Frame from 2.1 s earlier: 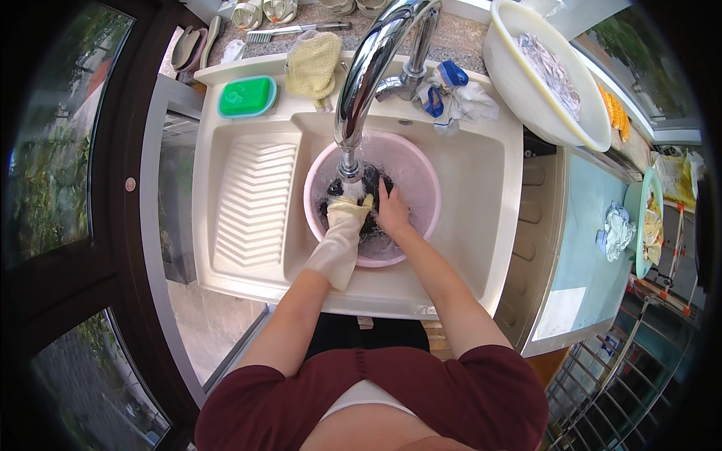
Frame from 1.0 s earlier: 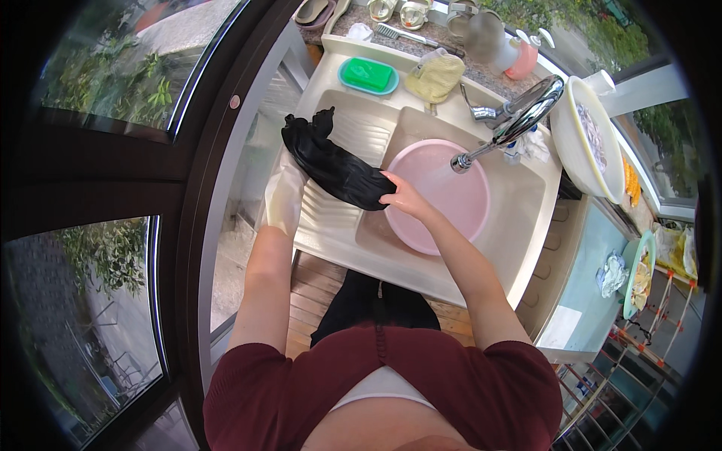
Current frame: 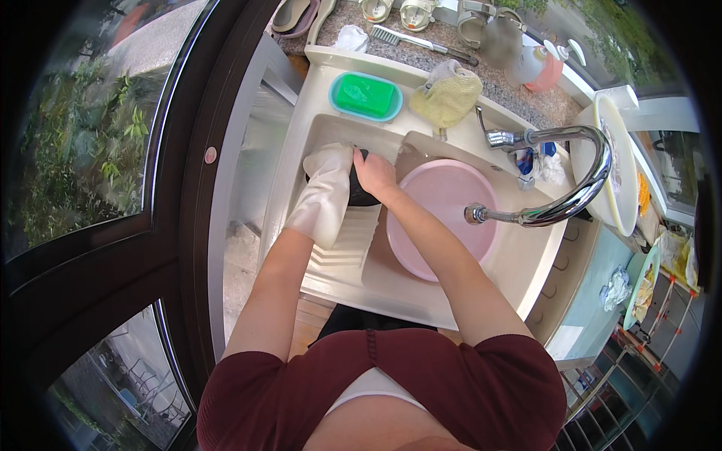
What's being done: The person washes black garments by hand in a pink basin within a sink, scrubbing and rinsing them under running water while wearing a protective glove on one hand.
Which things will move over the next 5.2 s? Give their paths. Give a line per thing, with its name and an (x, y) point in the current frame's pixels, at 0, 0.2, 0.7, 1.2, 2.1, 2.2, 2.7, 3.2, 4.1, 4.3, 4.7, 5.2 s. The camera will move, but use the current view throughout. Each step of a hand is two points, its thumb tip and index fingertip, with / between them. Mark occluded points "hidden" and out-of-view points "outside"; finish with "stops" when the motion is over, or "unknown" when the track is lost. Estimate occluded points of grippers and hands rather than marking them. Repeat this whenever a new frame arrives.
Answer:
black garment: (352, 183) (349, 187) (342, 223) (347, 210) (347, 213) (346, 213) (353, 213) (351, 211) (354, 217) (343, 220) stops
pink plastic basin: (444, 221) (444, 221) (444, 221) (444, 221) (437, 218) (436, 218) (443, 221) (450, 225) (523, 273) (528, 287) (487, 312) (479, 297)
left hand: (339, 172)/(334, 168) (333, 179)/(328, 175) (341, 201)/(333, 201) (339, 165)/(325, 187) (334, 168)/(322, 189) (336, 168)/(324, 189) (342, 166)/(335, 181) (339, 166)/(327, 186) (376, 179)/(349, 156) (447, 263)/(455, 236) (423, 282)/(446, 263) (418, 283)/(436, 262)
right hand: (353, 152)/(364, 157) (344, 164)/(352, 154) (346, 223)/(346, 215) (419, 220)/(426, 201) (423, 263)/(425, 249) (462, 247)/(462, 227) (442, 169)/(432, 152) (494, 235)/(493, 229) (532, 296)/(536, 303) (527, 320)/(528, 330) (508, 306)/(507, 295) (457, 207)/(449, 203)

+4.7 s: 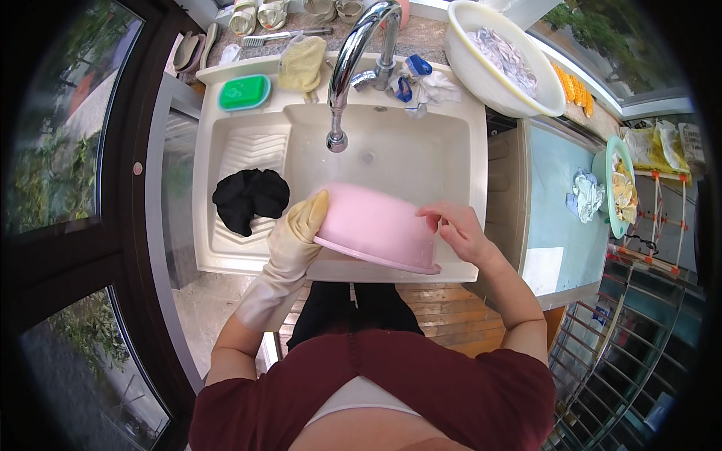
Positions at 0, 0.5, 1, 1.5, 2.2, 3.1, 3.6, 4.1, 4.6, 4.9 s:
black garment: (250, 197) (250, 197) (250, 197) (258, 192) (342, 187) (342, 187) (342, 187) (363, 189) (367, 172) (345, 160)
pink plastic basin: (377, 228) (369, 221) (391, 183) (370, 186) (356, 182) (349, 181) (349, 181) (360, 186) (351, 185) (344, 186)
left hand: (323, 227)/(330, 196) (317, 229)/(319, 197) (334, 173)/(328, 184) (242, 184)/(211, 171) (320, 202)/(310, 198) (300, 158)/(314, 159) (297, 151)/(315, 146) (337, 203)/(319, 182) (329, 219)/(313, 215) (327, 220)/(312, 206)
right hand: (423, 228)/(420, 218) (385, 172)/(377, 171) (451, 158)/(444, 158) (417, 179)/(423, 173) (405, 192)/(407, 188) (343, 134)/(336, 142) (307, 119)/(314, 133) (356, 193)/(349, 179) (385, 154)/(372, 145) (340, 202)/(329, 194)

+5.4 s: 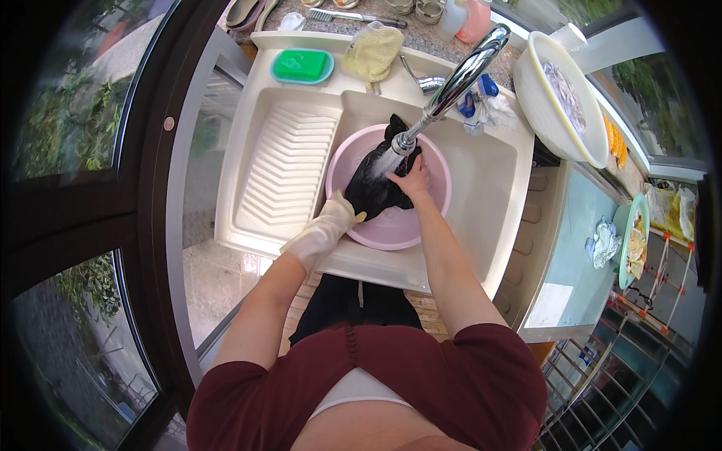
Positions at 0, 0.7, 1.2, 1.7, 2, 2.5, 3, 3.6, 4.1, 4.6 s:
black garment: (380, 180) (388, 182) (387, 193) (382, 190) (377, 190) (379, 187) (379, 193) (379, 189) (382, 196) (385, 196)
left hand: (360, 213)/(347, 200) (369, 221)/(357, 216) (363, 211)/(345, 205) (369, 213)/(345, 198) (354, 213)/(343, 207) (362, 203)/(346, 204) (345, 169)/(352, 172) (349, 181)/(338, 167) (339, 181)/(355, 180) (386, 173)/(372, 154)
right hand: (395, 176)/(423, 154) (403, 151)/(402, 154) (387, 137)/(391, 153) (386, 137)/(389, 153) (385, 138)/(386, 151) (394, 177)/(420, 163) (401, 175)/(378, 177) (377, 189)/(396, 165) (378, 170)/(389, 165) (382, 190)/(387, 165)

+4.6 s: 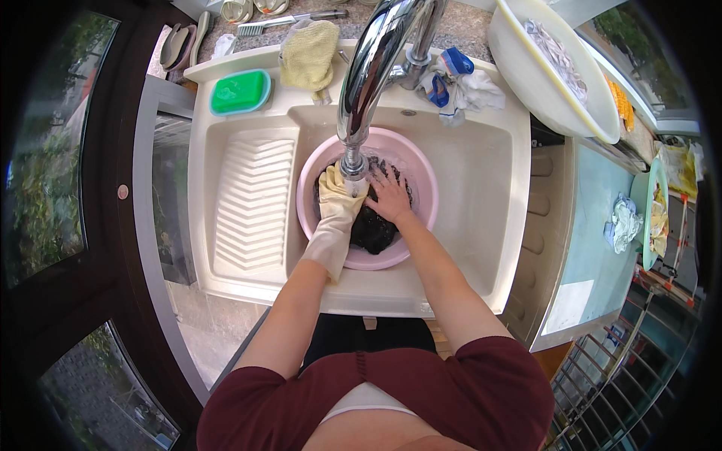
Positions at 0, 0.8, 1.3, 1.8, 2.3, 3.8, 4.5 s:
black garment: (369, 211) (370, 209) (371, 220) (374, 190) (384, 209) (380, 199) (406, 237)
left hand: (367, 183)/(349, 165) (352, 190)/(344, 178) (369, 186)/(358, 181) (354, 169)/(350, 174) (370, 182)/(355, 171) (388, 201)/(388, 199) (329, 171)/(334, 166)
right hand: (369, 201)/(370, 172) (366, 168)/(371, 163) (370, 204)/(377, 196) (369, 153)/(375, 164) (371, 195)/(378, 181) (409, 179)/(403, 167) (490, 170)/(466, 134)

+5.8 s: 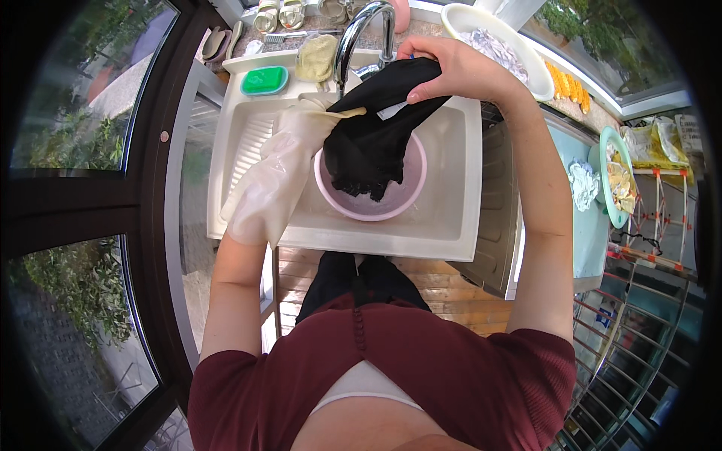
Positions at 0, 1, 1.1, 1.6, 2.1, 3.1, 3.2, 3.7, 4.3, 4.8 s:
black garment: (375, 130) (376, 179) (377, 179) (379, 179) (375, 183) (379, 175) (381, 175) (361, 170) (376, 157) (390, 173)
left hand: (356, 118)/(327, 123) (405, 205)/(401, 208) (412, 216)/(407, 217) (401, 202)/(386, 190) (409, 231)/(398, 220) (394, 205)/(364, 185) (398, 202)/(370, 184) (268, 161)/(276, 154) (352, 160)/(362, 160) (395, 216)/(371, 186)
right hand: (414, 93)/(410, 68) (388, 170)/(384, 161) (391, 170)/(385, 162) (383, 182)/(377, 174) (369, 171)/(364, 162) (386, 191)/(389, 177) (386, 189)/(390, 179) (414, 124)/(417, 113) (362, 177)/(360, 170) (383, 169)/(378, 162)

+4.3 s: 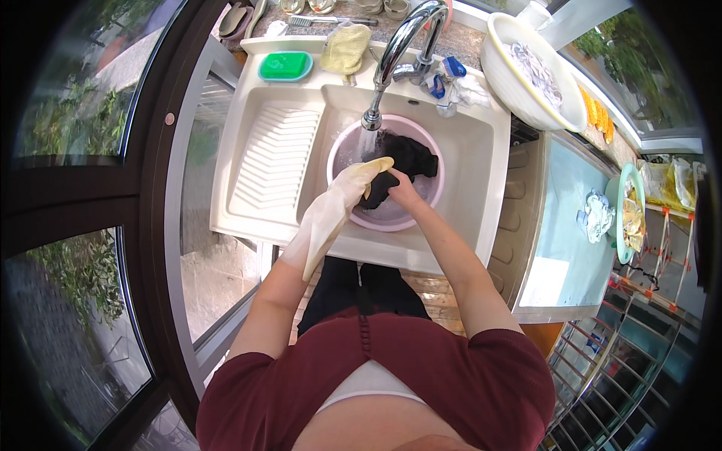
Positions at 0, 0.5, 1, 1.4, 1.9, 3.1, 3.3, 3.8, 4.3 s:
black garment: (397, 163) (409, 181) (408, 179) (407, 186) (396, 175) (392, 174) (390, 173) (384, 166) (388, 175)
left hand: (375, 167)/(385, 167) (410, 227)/(388, 193) (418, 215)/(413, 217) (448, 251)/(442, 238) (355, 159)/(346, 160) (360, 174)/(351, 173) (331, 169)/(325, 167) (371, 179)/(359, 178) (336, 195)/(331, 199)
right hand: (379, 181)/(376, 173) (402, 177)/(397, 167) (397, 166)/(392, 155) (392, 177)/(388, 165) (412, 182)/(413, 173) (430, 156)/(433, 165) (441, 133)/(443, 140) (386, 187)/(396, 175) (426, 143)/(428, 149)

